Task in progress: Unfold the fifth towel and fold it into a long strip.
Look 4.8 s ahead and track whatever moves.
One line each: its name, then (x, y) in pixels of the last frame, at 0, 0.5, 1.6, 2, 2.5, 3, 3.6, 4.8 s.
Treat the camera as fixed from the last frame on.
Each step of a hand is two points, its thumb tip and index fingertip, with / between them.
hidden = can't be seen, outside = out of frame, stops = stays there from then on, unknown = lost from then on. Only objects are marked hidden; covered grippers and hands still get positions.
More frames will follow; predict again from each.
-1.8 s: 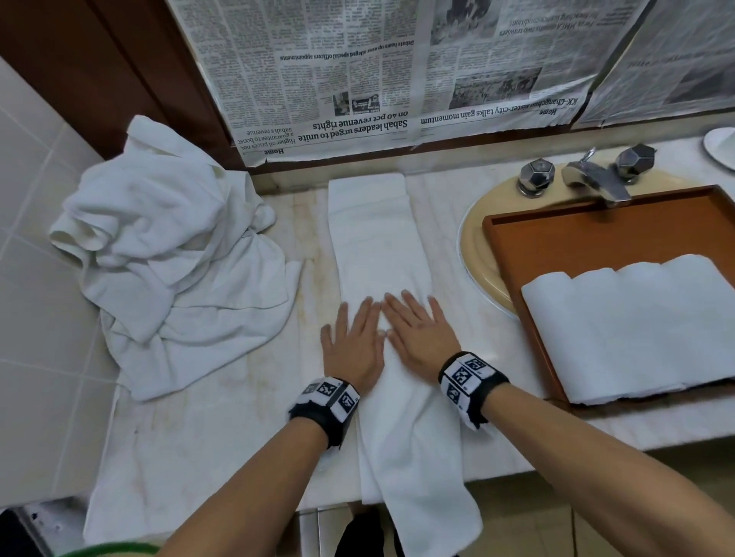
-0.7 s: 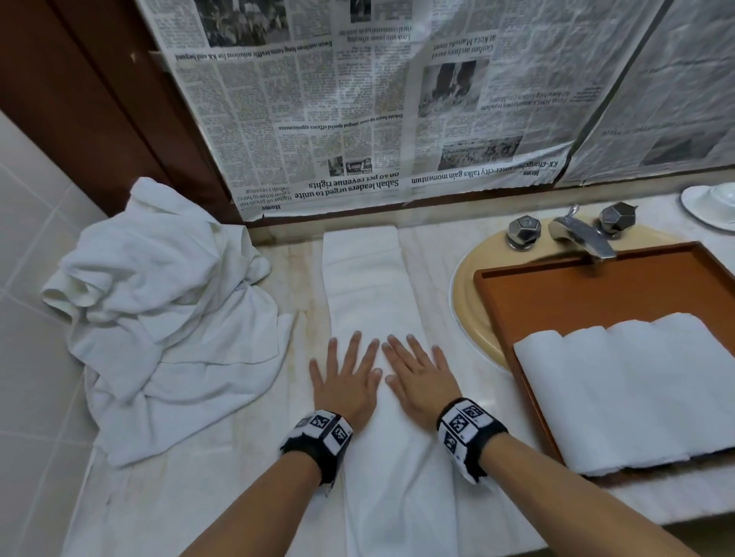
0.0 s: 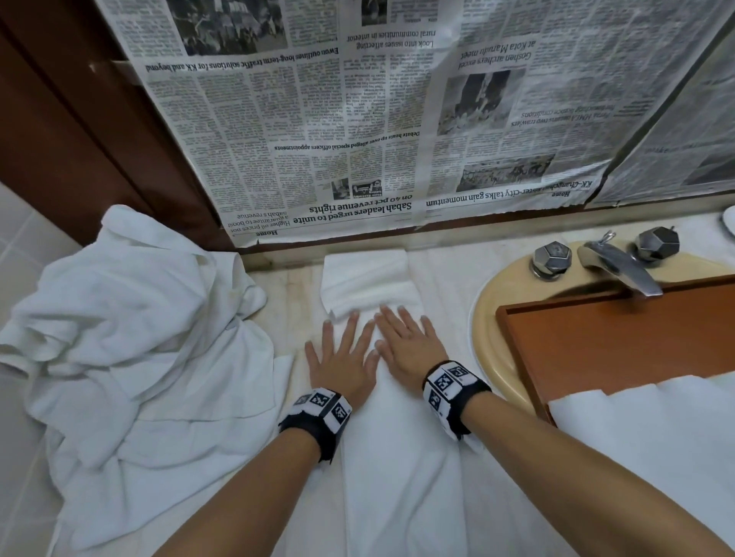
white towel: (393, 408) (387, 405) (395, 442) (389, 458) (391, 475) (395, 471) (395, 463) (408, 483)
left hand: (375, 349)/(368, 319) (369, 348)/(353, 317) (366, 542)/(344, 492) outside outside outside outside outside
right hand: (382, 340)/(380, 312) (408, 371)/(402, 340) outside/(453, 516) outside/(470, 556) outside outside outside outside

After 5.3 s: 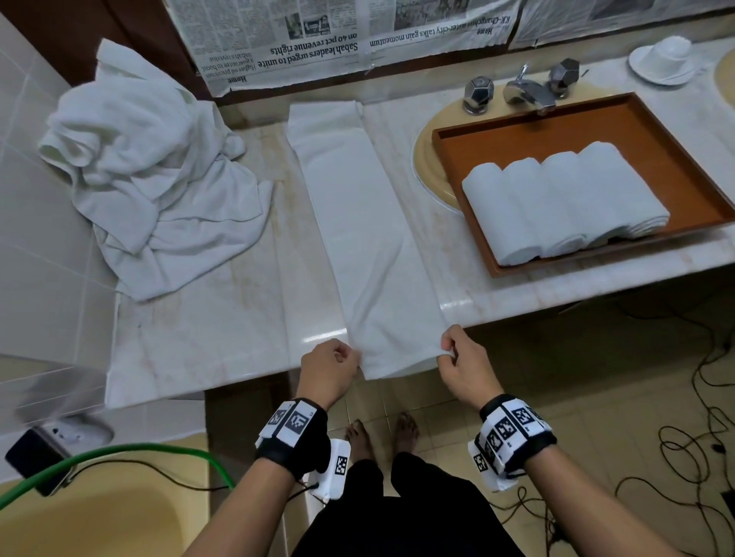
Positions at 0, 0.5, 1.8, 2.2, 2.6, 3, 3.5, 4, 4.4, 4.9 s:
white towel: (366, 232) (366, 234) (361, 224) (362, 222) (362, 221) (363, 227) (356, 208) (349, 192) (353, 192) (356, 196)
left hand: (355, 348)/(354, 358) (371, 357)/(363, 369) (348, 283)/(340, 258) (346, 282)/(337, 259) (365, 300)/(359, 273) (346, 272)/(336, 247) (332, 224)/(320, 203) (343, 234)/(336, 213) (342, 249)/(334, 228) (345, 272)/(335, 248)
right hand: (446, 357)/(444, 354) (433, 349)/(445, 344) (411, 273)/(417, 248) (401, 293)/(401, 264) (383, 297)/(385, 275) (391, 274)/(388, 248) (371, 221)/(373, 201) (355, 238)/(354, 225) (387, 228)/(387, 208) (395, 271)/(391, 243)

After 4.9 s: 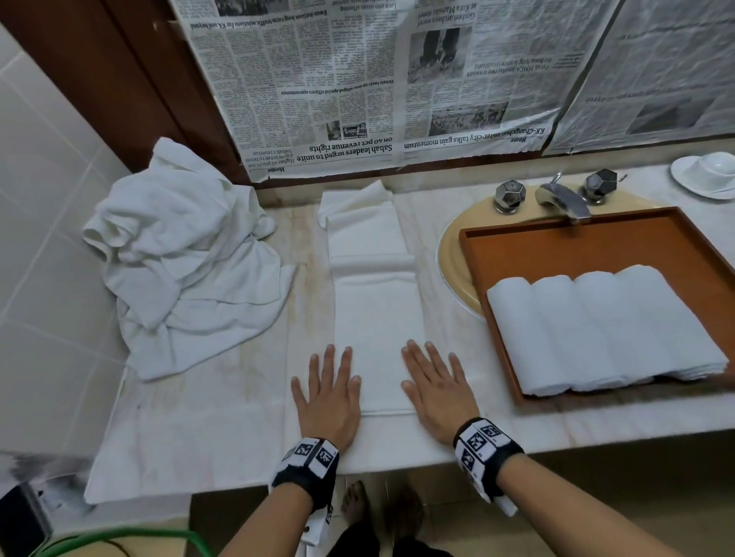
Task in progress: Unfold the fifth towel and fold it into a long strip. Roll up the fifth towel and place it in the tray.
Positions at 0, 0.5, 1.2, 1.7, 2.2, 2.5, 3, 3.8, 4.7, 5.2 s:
left hand: (355, 378)/(347, 348) (374, 421)/(372, 393) (367, 394)/(368, 388) (359, 395)/(360, 394) (363, 405)/(359, 399) (354, 384)/(358, 374) (370, 416)/(364, 403) (368, 408)/(360, 396) (358, 386)/(362, 379) (365, 389)/(359, 383)
right hand: (408, 382)/(407, 349) (400, 413)/(404, 403) (409, 407)/(406, 388) (418, 398)/(414, 391) (414, 393)/(414, 390) (417, 383)/(413, 374) (418, 395)/(415, 387) (412, 412)/(414, 396) (409, 411)/(406, 387) (397, 390)/(403, 383)

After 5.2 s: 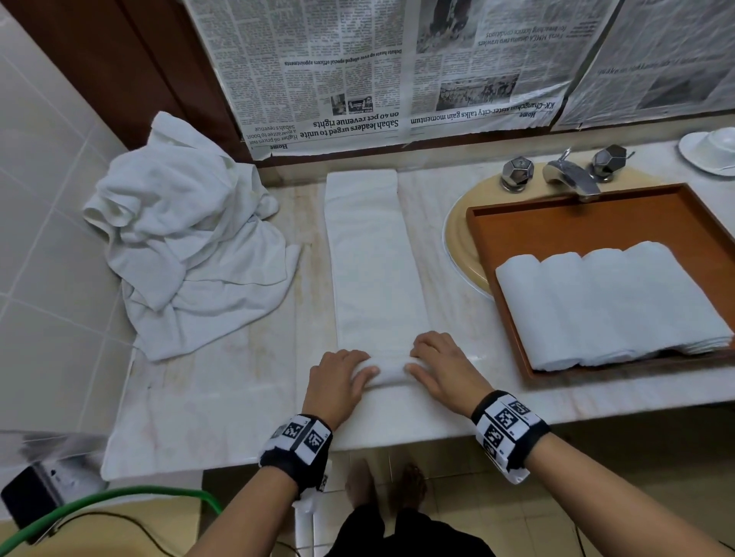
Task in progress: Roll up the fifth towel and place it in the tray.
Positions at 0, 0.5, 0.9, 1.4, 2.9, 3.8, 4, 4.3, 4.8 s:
white towel: (376, 285) (376, 285) (374, 286) (375, 295) (379, 306) (379, 307) (378, 311) stops
left hand: (376, 366)/(368, 361) (385, 368)/(375, 356) (385, 385)/(379, 356) (389, 386)/(362, 366) (371, 367)/(364, 362) (376, 364)/(372, 353) (385, 382)/(373, 367) (385, 367)/(372, 357) (385, 370)/(370, 362)
right hand: (407, 366)/(412, 360) (407, 369)/(407, 363) (398, 364)/(403, 358) (418, 378)/(397, 361) (391, 377)/(405, 368) (388, 379)/(402, 358) (393, 376)/(402, 359) (392, 383)/(398, 356) (394, 395)/(402, 360)

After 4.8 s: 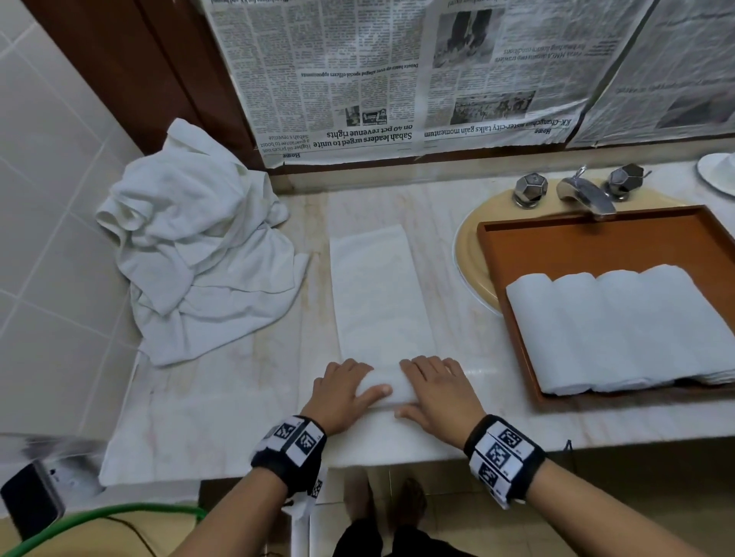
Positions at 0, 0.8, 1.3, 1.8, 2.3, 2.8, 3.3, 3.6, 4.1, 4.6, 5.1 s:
white towel: (382, 327) (387, 339) (385, 344) (385, 344) (389, 352) (389, 353) (390, 358) (393, 370) (394, 373) (397, 374) (399, 377)
left hand: (390, 386)/(374, 376) (386, 381)/(371, 365) (383, 374)/(371, 368) (389, 368)/(379, 360) (391, 383)/(377, 369) (389, 394)/(376, 365) (390, 379)/(380, 356) (386, 385)/(379, 370) (395, 406)/(384, 370) (399, 408)/(385, 364) (407, 407)/(391, 369)
right hand: (398, 412)/(408, 376) (397, 408)/(407, 372) (391, 407)/(403, 372) (394, 399)/(410, 362) (401, 397)/(409, 365) (398, 391)/(401, 378) (392, 399)/(406, 365) (394, 399)/(410, 371) (394, 406)/(412, 391) (397, 409)/(411, 374) (412, 405)/(415, 365)

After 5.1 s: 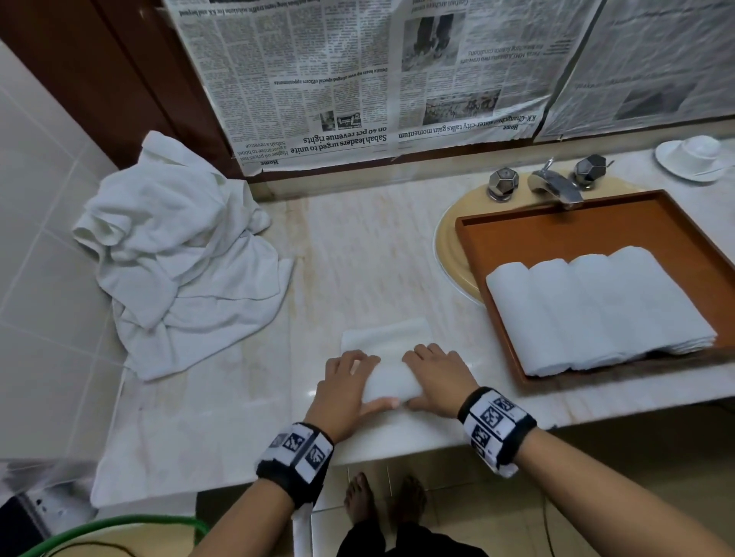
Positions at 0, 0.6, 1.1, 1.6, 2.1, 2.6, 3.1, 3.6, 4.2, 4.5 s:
white towel: (389, 372) (389, 375) (385, 374) (384, 362) (388, 371) (427, 403) (439, 421) (469, 428) outside outside
left hand: (399, 400)/(381, 365) (400, 403)/(376, 357) (396, 394)/(373, 354) (384, 364)/(371, 348) (374, 399)/(373, 347) (418, 435)/(413, 380) (431, 450)/(419, 397) (453, 451)/(447, 404) outside/(724, 317) outside
right hand: (404, 398)/(405, 359) (397, 398)/(400, 361) (394, 396)/(399, 353) (404, 384)/(401, 326) (413, 395)/(407, 351) (447, 435)/(450, 383) (446, 457)/(461, 402) (482, 466)/(492, 408) outside outside

